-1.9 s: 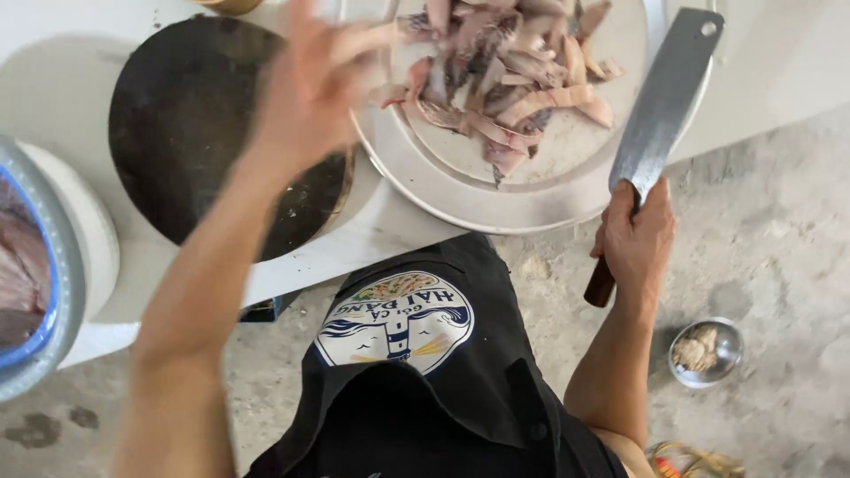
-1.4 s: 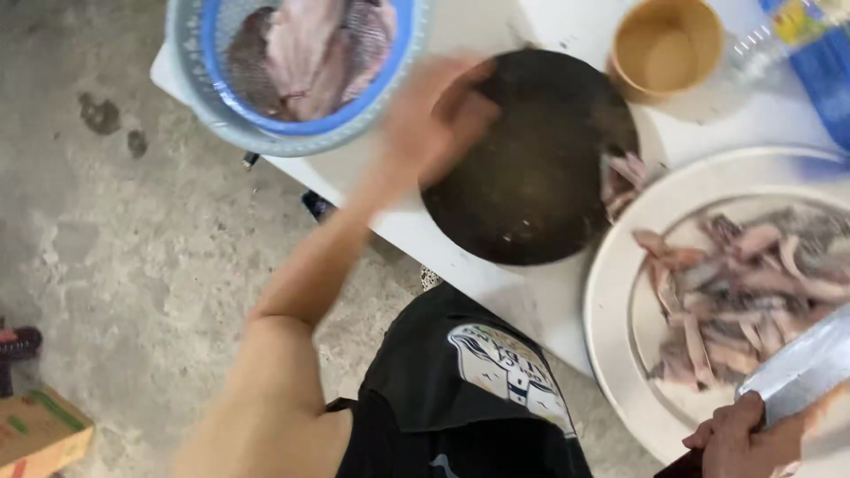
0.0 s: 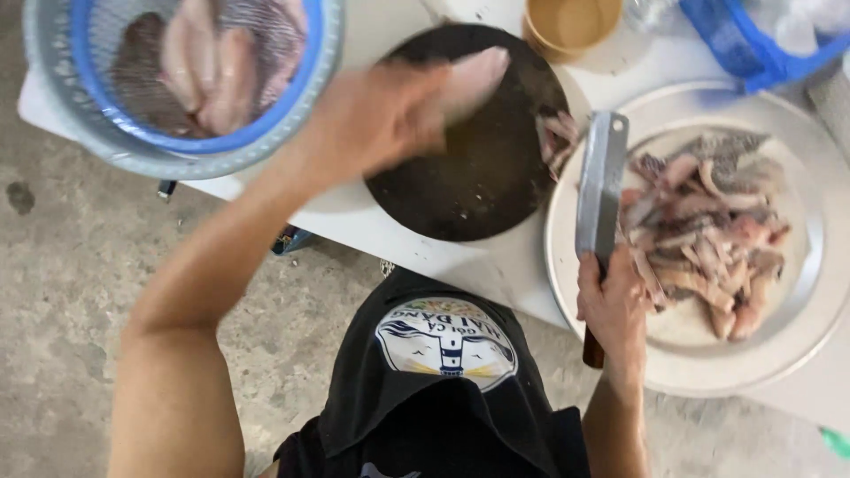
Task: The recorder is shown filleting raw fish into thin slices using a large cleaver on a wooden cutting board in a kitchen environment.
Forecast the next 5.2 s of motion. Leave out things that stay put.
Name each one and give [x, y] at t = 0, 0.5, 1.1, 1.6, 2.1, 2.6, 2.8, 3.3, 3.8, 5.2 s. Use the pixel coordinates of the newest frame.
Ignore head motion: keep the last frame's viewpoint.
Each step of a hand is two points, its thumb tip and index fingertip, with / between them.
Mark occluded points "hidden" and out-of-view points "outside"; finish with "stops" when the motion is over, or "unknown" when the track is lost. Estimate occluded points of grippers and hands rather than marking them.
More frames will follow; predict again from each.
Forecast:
steel cleaver with wooden handle: [599, 212] [612, 218] [618, 224] [510, 192] [513, 180] [555, 188] [560, 181] [502, 177] [513, 163] [498, 135]
large raw fish fillet: [458, 88] [451, 159] [495, 91] [429, 115] [403, 114] [444, 126] [440, 126] [437, 150] [439, 152] [422, 151]
left hand: [441, 131]/[436, 60] [485, 144]/[525, 95] [445, 112]/[459, 62] [381, 175]/[374, 160] [390, 160]/[387, 154] [452, 117]/[426, 55] [444, 129]/[427, 65] [447, 183]/[446, 165] [451, 189]/[452, 173] [442, 188]/[443, 173]
right hand: [586, 255]/[596, 269] [599, 260]/[609, 272] [608, 264]/[620, 268] [533, 224]/[553, 231] [530, 225]/[547, 234] [553, 222]/[565, 240] [556, 215]/[566, 232] [512, 215]/[526, 219] [515, 206]/[531, 211] [509, 169]/[522, 164]

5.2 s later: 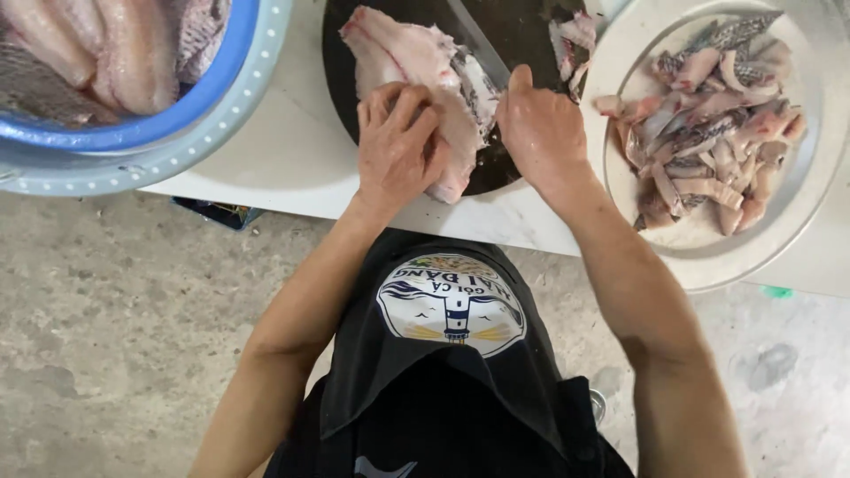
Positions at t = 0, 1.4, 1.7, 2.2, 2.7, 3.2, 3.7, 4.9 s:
steel cleaver with wooden handle: [489, 60] [531, 55] outside [522, 60] [524, 128] [493, 129] [466, 119] [523, 121]
large raw fish fillet: [422, 93] [423, 88] [421, 84] [397, 77] [404, 88] [397, 104] [415, 101] [416, 92]
left hand: [437, 134]/[438, 115] [429, 132]/[431, 113] [438, 132]/[432, 100] [420, 126]/[378, 81] [407, 124]/[419, 88] [399, 119]/[405, 70] [412, 124]/[405, 87] [430, 171]/[421, 145]
right hand: [504, 101]/[520, 93] [532, 100]/[550, 97] outside/[532, 4] [529, 74]/[537, 68] [532, 155]/[548, 162] [505, 170]/[520, 162] [502, 186]/[499, 135] [518, 173]/[523, 167]

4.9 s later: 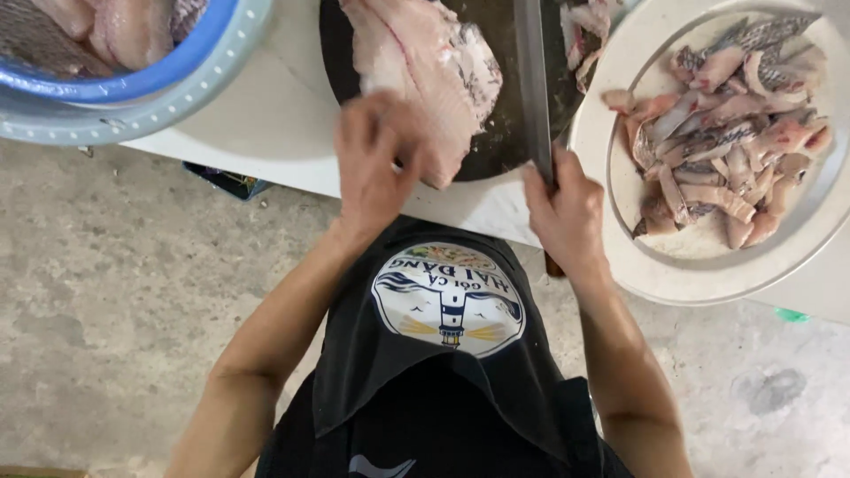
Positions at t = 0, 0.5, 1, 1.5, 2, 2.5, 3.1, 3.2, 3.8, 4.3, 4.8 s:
steel cleaver with wooden handle: [535, 113] [492, 63] [525, 96] [540, 121] [510, 190] [519, 200] [511, 186] [507, 173] [515, 199] [547, 228] [512, 198]
large raw fish fillet: [425, 77] [403, 78] [405, 82] [420, 90] [460, 92] [490, 91] stops
left hand: [436, 160]/[428, 133] [426, 119]/[348, 80] [408, 112]/[353, 80] [439, 135]/[373, 78] [454, 172]/[457, 149] [482, 177]/[490, 147] [483, 178]/[496, 147] [483, 180]/[497, 147] [484, 180]/[494, 144] [489, 180]/[498, 145] [481, 176]/[494, 144]
right hand: [526, 167]/[532, 161] [459, 109]/[481, 99] [506, 144]/[518, 143] [525, 174]/[533, 173] [549, 250]/[551, 231] [543, 267]/[550, 242] [536, 256]/[544, 235] [531, 246]/[539, 229] [542, 267]/[546, 254] [572, 292]/[568, 289] [545, 261]/[549, 254]

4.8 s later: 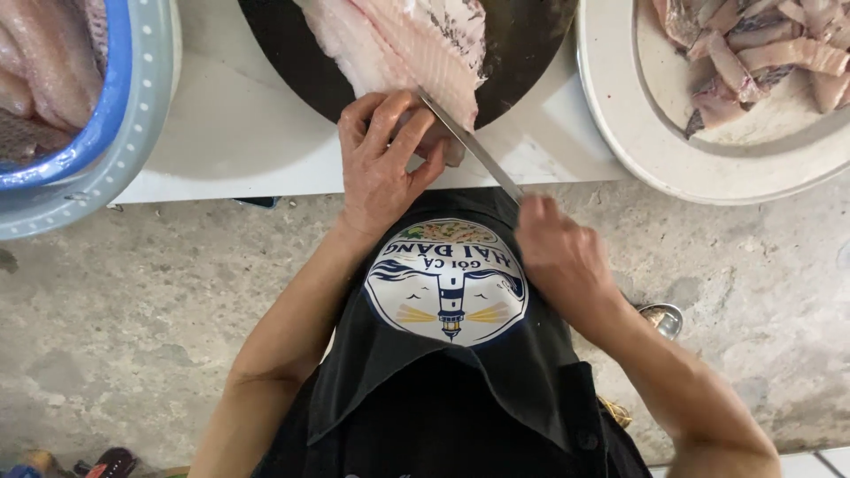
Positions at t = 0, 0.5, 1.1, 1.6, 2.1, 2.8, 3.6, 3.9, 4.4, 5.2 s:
steel cleaver with wooden handle: [483, 158] [491, 146] [473, 141] [483, 142] [551, 143] outside stops
large raw fish fillet: [405, 50] [400, 51] [397, 59] [398, 60] [396, 55] [303, 66] [296, 53] [300, 58] [299, 61] [297, 65]
left hand: [438, 146]/[431, 111] [434, 146]/[420, 109] [432, 147]/[416, 115] [431, 143]/[414, 112] [423, 148]/[401, 121] [346, 143]/[278, 123] [330, 113]/[280, 72] [337, 119]/[261, 70] [341, 122]/[257, 62] [343, 120]/[265, 59]
right hand: [539, 219]/[545, 207] [535, 198]/[550, 198] [510, 196]/[530, 197] [530, 194]/[547, 200] [588, 204]/[596, 193] [363, 125]/[352, 85] [353, 111]/[350, 81] [364, 99]/[377, 82] [363, 126]/[356, 115] [343, 98]/[335, 78]

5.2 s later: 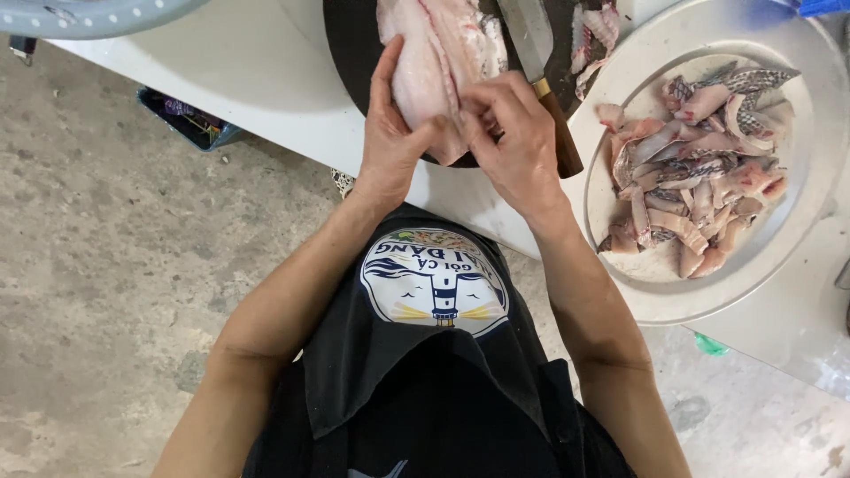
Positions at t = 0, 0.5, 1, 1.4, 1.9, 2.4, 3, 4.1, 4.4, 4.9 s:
steel cleaver with wooden handle: [530, 46] [530, 46] [530, 46] [530, 46] [530, 46] [530, 46] [530, 46] [530, 46] [530, 46] [549, 58]
large raw fish fillet: [438, 64] [437, 63] [435, 64] [437, 63] [435, 64] [446, 64] [446, 64] [456, 58] [458, 64] [467, 73]
left hand: [437, 126]/[397, 39] [444, 124]/[398, 38] [446, 124]/[400, 40] [446, 124]/[400, 39] [449, 125]/[403, 40] [442, 122]/[406, 33] [438, 112]/[402, 34] [444, 95]/[434, 39] [458, 128]/[403, 27] [457, 113]/[426, 40]
right hand: [463, 110]/[471, 93] [464, 114]/[474, 105] [473, 91]/[476, 92] [465, 111]/[469, 106] [465, 105]/[474, 93] [474, 110]/[496, 119] [492, 83]/[536, 63] [448, 167]/[445, 163] [617, 138]/[643, 103] [528, 109]/[553, 72]

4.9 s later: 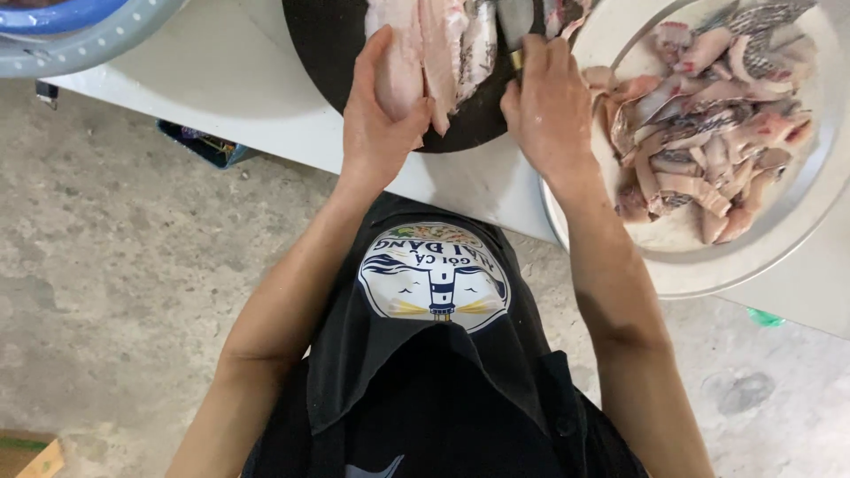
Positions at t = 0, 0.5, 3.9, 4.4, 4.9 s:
steel cleaver with wooden handle: [517, 27] [571, 131] [541, 183] [541, 162] [566, 206]
large raw fish fillet: [432, 56] [470, 82] [500, 90] hidden hidden
left hand: [431, 98]/[383, 29] [465, 63]/[481, 42] [514, 66]/[512, 57] unknown
right hand: [513, 83]/[533, 40] [563, 205]/[571, 206] [543, 235]/[555, 245] [538, 220]/[551, 229] [581, 249]/[592, 242]

